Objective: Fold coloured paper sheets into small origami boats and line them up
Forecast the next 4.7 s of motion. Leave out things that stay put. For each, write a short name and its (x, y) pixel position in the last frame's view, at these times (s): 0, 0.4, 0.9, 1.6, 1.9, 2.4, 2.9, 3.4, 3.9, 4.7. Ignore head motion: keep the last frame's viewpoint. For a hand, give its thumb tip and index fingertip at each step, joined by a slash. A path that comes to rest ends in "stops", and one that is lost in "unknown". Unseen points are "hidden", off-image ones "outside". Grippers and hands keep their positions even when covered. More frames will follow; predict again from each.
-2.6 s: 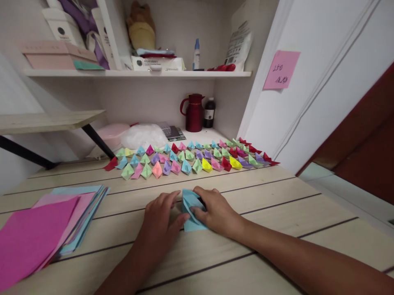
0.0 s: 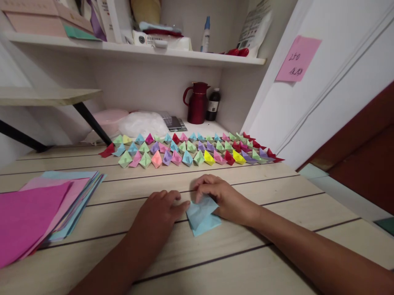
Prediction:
light blue folded origami paper: (203, 216) (188, 212) (197, 214) (199, 215) (198, 214) (200, 211) (199, 211) (199, 212) (199, 212) (196, 216)
left hand: (177, 210)/(190, 205) (166, 195)/(175, 186) (175, 212)/(188, 209) (180, 218)/(190, 220) (181, 217)/(187, 211) (170, 219)/(196, 213) (174, 219)/(195, 212) (176, 219)/(193, 212) (178, 226)/(199, 213) (184, 225)/(197, 216)
right hand: (203, 207)/(196, 203) (196, 207)/(189, 205) (209, 209)/(198, 210) (201, 208)/(209, 206) (202, 208)/(205, 204) (211, 197)/(197, 184) (219, 211)/(202, 196) (200, 200)/(200, 195) (199, 199)/(198, 192) (195, 207)/(194, 199)

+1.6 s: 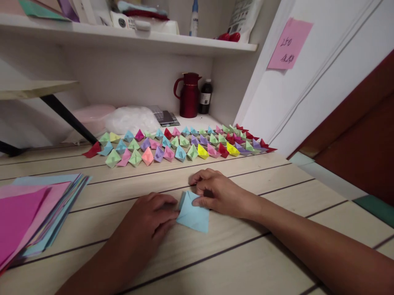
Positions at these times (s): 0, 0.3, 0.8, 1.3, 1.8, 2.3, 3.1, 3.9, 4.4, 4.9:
light blue folded origami paper: (193, 212) (193, 212) (195, 208) (194, 208) (194, 209) (194, 209) (191, 214) (192, 204) (182, 212) (181, 193)
left hand: (174, 218)/(184, 218) (174, 216)/(182, 209) (163, 220)/(191, 211) (167, 219)/(190, 209) (170, 219)/(187, 210) (173, 225)/(193, 210) (179, 224)/(192, 213) (169, 202)/(168, 192) (170, 206)/(173, 207) (179, 197)/(167, 180)
right hand: (196, 205)/(204, 202) (197, 205)/(199, 201) (206, 192)/(191, 181) (214, 206)/(196, 193) (194, 197)/(195, 191) (194, 195)/(192, 189) (189, 204)/(188, 196) (188, 192)/(193, 191) (184, 200)/(186, 197) (184, 188)/(186, 175)

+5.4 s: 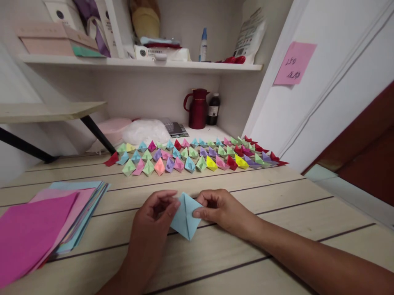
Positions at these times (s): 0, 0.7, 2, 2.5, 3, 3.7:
light blue folded origami paper: (187, 216) (186, 197) (195, 214) (191, 209) (190, 213) (195, 212)
left hand: (180, 201)/(175, 194) (187, 204)/(182, 204) (190, 225)/(194, 230) (185, 215)/(182, 226) (174, 214)/(177, 208) (186, 230)/(193, 204)
right hand: (192, 215)/(201, 215) (198, 210)/(203, 205) (203, 219)/(200, 219) (195, 209)/(199, 209) (193, 213)/(200, 207) (214, 191)/(209, 190)

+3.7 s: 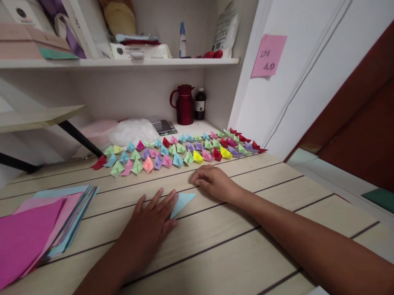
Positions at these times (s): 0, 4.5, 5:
right hand: (198, 182)/(194, 182) (183, 203)/(181, 196) (186, 199)/(181, 197)

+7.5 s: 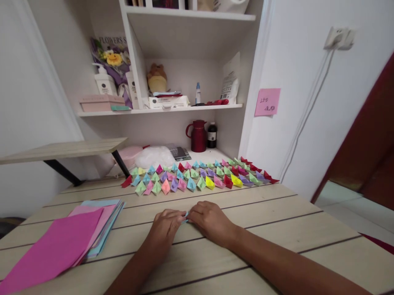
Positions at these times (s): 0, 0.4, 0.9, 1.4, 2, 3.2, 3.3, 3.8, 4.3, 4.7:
light blue folded origami paper: (186, 217) (182, 220) (183, 218) (188, 213) (194, 204) (218, 245) (218, 245) (217, 244) (204, 214) (208, 214)
left hand: (182, 218)/(190, 217) (177, 209)/(186, 218) (172, 203)/(181, 217) (161, 199)/(176, 210) (157, 193)/(172, 192) (200, 214)/(203, 213) (201, 214)/(204, 214) (198, 211)/(201, 214) (192, 200)/(201, 213) (209, 221)/(206, 213)
right hand: (189, 221)/(190, 222) (190, 219)/(191, 221) (188, 220)/(191, 221) (191, 208)/(190, 214) (197, 196)/(195, 199) (207, 214)/(205, 217) (216, 226)/(203, 216) (220, 243)/(213, 234) (207, 212)/(208, 208) (208, 209)/(206, 205)

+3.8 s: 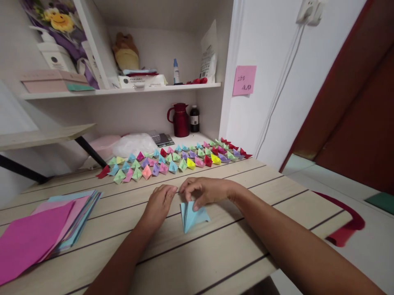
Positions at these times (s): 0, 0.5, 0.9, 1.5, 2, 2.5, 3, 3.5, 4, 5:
light blue folded origami paper: (193, 216) (181, 192) (185, 191) (183, 191) (181, 188) (174, 170) (170, 181) (168, 181) (174, 182) (172, 178)
left hand: (176, 189)/(180, 192) (168, 180)/(180, 192) (185, 197)/(184, 191) (178, 186)/(178, 190) (177, 186)/(177, 189) (161, 174)/(172, 180) (161, 175)/(176, 183) (170, 182)/(167, 181) (175, 184)/(175, 185) (169, 179)/(167, 185)
right hand: (195, 214)/(190, 207) (185, 190)/(185, 186) (186, 187)/(184, 183) (184, 180)/(177, 180) (181, 188)/(176, 181) (184, 174)/(185, 176) (179, 182)/(180, 187) (185, 168)/(185, 155) (176, 187)/(176, 169) (179, 172)/(179, 184)

